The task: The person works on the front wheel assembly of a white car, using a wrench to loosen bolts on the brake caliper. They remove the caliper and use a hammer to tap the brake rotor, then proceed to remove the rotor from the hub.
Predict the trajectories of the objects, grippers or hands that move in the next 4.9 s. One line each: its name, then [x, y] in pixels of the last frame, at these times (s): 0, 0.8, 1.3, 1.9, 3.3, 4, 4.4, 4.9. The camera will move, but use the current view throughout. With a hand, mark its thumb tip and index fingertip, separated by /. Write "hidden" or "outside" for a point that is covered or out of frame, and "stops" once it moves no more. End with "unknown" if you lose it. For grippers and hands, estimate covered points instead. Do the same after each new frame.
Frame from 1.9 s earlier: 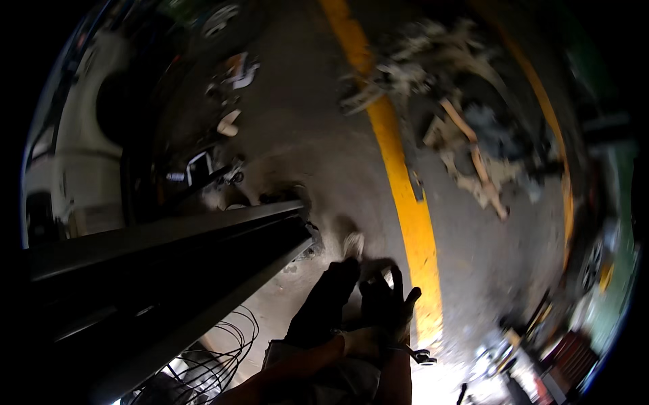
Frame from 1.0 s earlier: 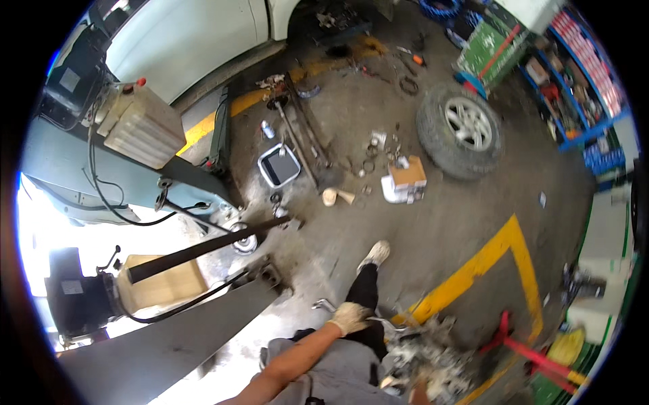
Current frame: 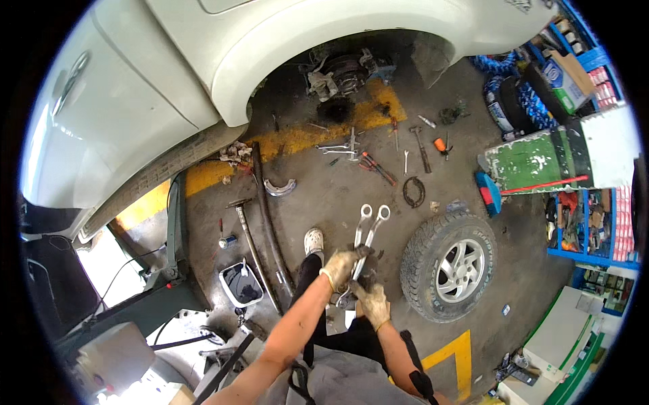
long chrome offset ring wrench: [357, 246] [304, 119] [295, 108] [296, 112] [298, 101] [302, 106] stops
long chrome offset ring wrench: [367, 246] [388, 104] [357, 73] [350, 81] [356, 71] stops
left hand: [367, 251]/[371, 255] [310, 118]/[307, 113] [297, 111]/[297, 103] [299, 111]/[297, 106] [305, 100]/[300, 96] [309, 104]/[307, 101] stops
right hand: [356, 292]/[355, 285] [398, 114]/[399, 110] [371, 74]/[379, 69] [362, 82]/[367, 79] [371, 63]/[367, 55] [368, 63]/[364, 55] [369, 66]/[367, 59] [376, 67]/[375, 61]

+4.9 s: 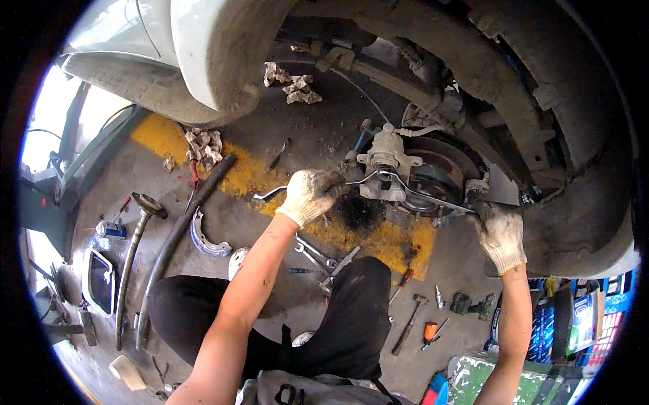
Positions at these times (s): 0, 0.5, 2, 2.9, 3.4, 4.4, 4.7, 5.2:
long chrome offset ring wrench: [324, 185] [333, 181] [320, 185] [323, 171] [322, 177] [320, 187] [290, 175] [266, 232]
long chrome offset ring wrench: [442, 202] [448, 194] [447, 190] [445, 194] [444, 198] [436, 208] [437, 205] [432, 193]
left hand: [341, 188]/[340, 181] [348, 186]/[350, 176] [344, 187]/[334, 182] [348, 174]/[336, 180] [344, 175]/[342, 181] [332, 189]/[329, 188] [297, 179]/[297, 182] [275, 229]/[270, 231]
right hand: [476, 219]/[482, 208] [482, 200]/[489, 187] [480, 201]/[482, 188] [472, 213]/[483, 207] [467, 218]/[481, 218] [455, 237]/[470, 241] [464, 233]/[472, 226] [477, 209]/[477, 192]

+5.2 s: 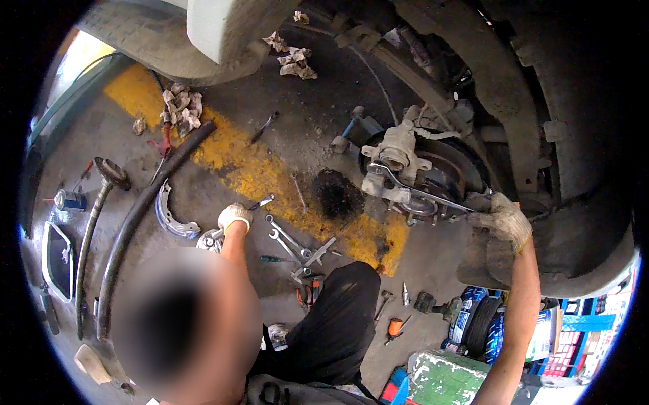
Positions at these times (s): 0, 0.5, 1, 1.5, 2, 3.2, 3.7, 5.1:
long chrome offset ring wrench: [240, 215] [238, 201] stops
long chrome offset ring wrench: [433, 198] [430, 201] [429, 209] [428, 212] [434, 229] [434, 219] [434, 220] [440, 216]
left hand: [250, 211]/[243, 213] [351, 134]/[355, 123] [373, 140]/[385, 140] [371, 144]/[381, 148] [378, 166]/[386, 158] [373, 162]/[381, 152] [374, 159]/[385, 147] [316, 161]/[311, 158]
right hand: [478, 222]/[477, 205] [469, 233]/[467, 224] [474, 255]/[465, 239] [465, 239]/[459, 226] [470, 263]/[460, 244] [471, 241]/[469, 242] [465, 243]/[470, 253] [463, 242]/[471, 242]

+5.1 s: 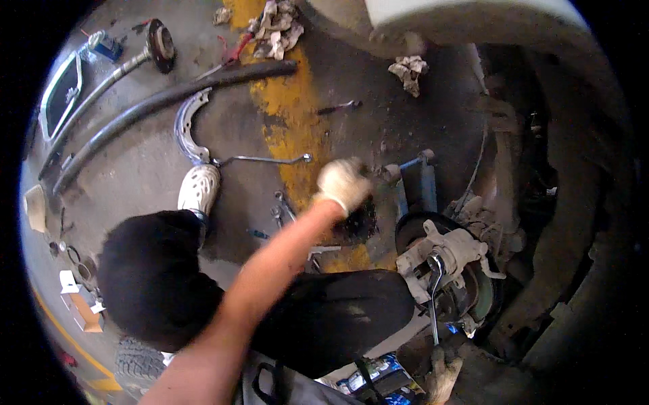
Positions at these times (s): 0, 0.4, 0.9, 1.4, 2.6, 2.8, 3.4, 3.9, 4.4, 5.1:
long chrome offset ring wrench: [261, 160] [262, 158] [368, 177] [404, 206] [405, 220] [408, 222] [404, 226] [401, 225] [401, 228] [394, 226]
long chrome offset ring wrench: [433, 314] [435, 319] [432, 328] [430, 331] [445, 329] [445, 330] [441, 334] [439, 338] stops
left hand: [365, 178]/[361, 170] [260, 153]/[259, 151] [336, 173]/[341, 165] [371, 220]/[380, 203] [380, 238]/[387, 224] [376, 237]/[390, 223] [374, 244]/[381, 225] [371, 245]/[380, 225] [363, 242]/[378, 227] [363, 244]/[360, 216]
right hand: [433, 351]/[439, 353] [443, 353]/[442, 351] [435, 362]/[437, 355] [436, 363]/[443, 354] [459, 354]/[461, 343] [459, 355]/[460, 347] [456, 359]/[457, 350] [453, 366]/[455, 357] [449, 365]/[453, 355] [445, 370]/[446, 364]

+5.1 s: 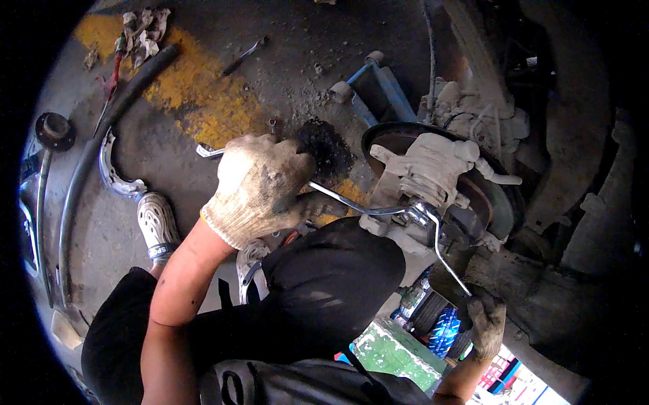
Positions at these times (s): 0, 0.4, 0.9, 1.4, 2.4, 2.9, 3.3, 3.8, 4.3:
long chrome offset ring wrench: [310, 185] [301, 195] [311, 167] [311, 178] [304, 181] [302, 178] [299, 176] [299, 178] [309, 177]
left hand: [310, 205]/[293, 174] [287, 205]/[273, 184] [294, 186]/[291, 157] [304, 192]/[289, 160] [291, 192]/[276, 166] [286, 196]/[276, 169] [287, 194]/[279, 169] [289, 195]/[273, 170] [310, 191]/[290, 166]
right hand: [470, 306]/[471, 296] [469, 306]/[467, 298] [478, 294]/[475, 281] [488, 288]/[490, 275] [487, 292]/[490, 275] [476, 301]/[476, 286] [475, 304]/[481, 280] [468, 305]/[466, 281] [474, 305]/[467, 287]

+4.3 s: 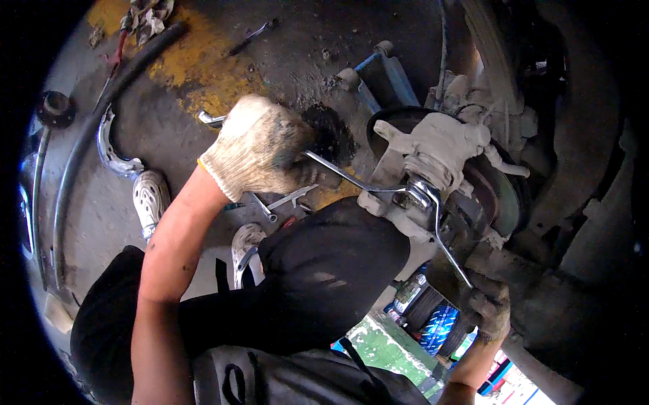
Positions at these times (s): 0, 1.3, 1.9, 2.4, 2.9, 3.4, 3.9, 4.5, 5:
long chrome offset ring wrench: [313, 158] [306, 162] [305, 164] [304, 163] [304, 157] [301, 166] [199, 105] [203, 89] [304, 95]
long chrome offset ring wrench: [451, 258] [452, 252] [450, 252] [448, 254] [446, 253] [440, 249] [474, 200] [457, 166] [460, 219]
left hand: [314, 172]/[294, 146] [307, 178]/[286, 156] [314, 183]/[282, 160] [303, 182]/[282, 159] [303, 179]/[280, 158] [313, 184]/[282, 174] [205, 89]/[203, 98] [201, 95]/[193, 103] [292, 105]/[281, 93]
right hand: [474, 301]/[467, 282] [476, 297]/[471, 266] [474, 291]/[473, 269] [472, 293]/[465, 277] [469, 293]/[463, 279] [445, 299]/[450, 285] [449, 262]/[445, 247] [464, 226]/[464, 214] [484, 256]/[484, 241]

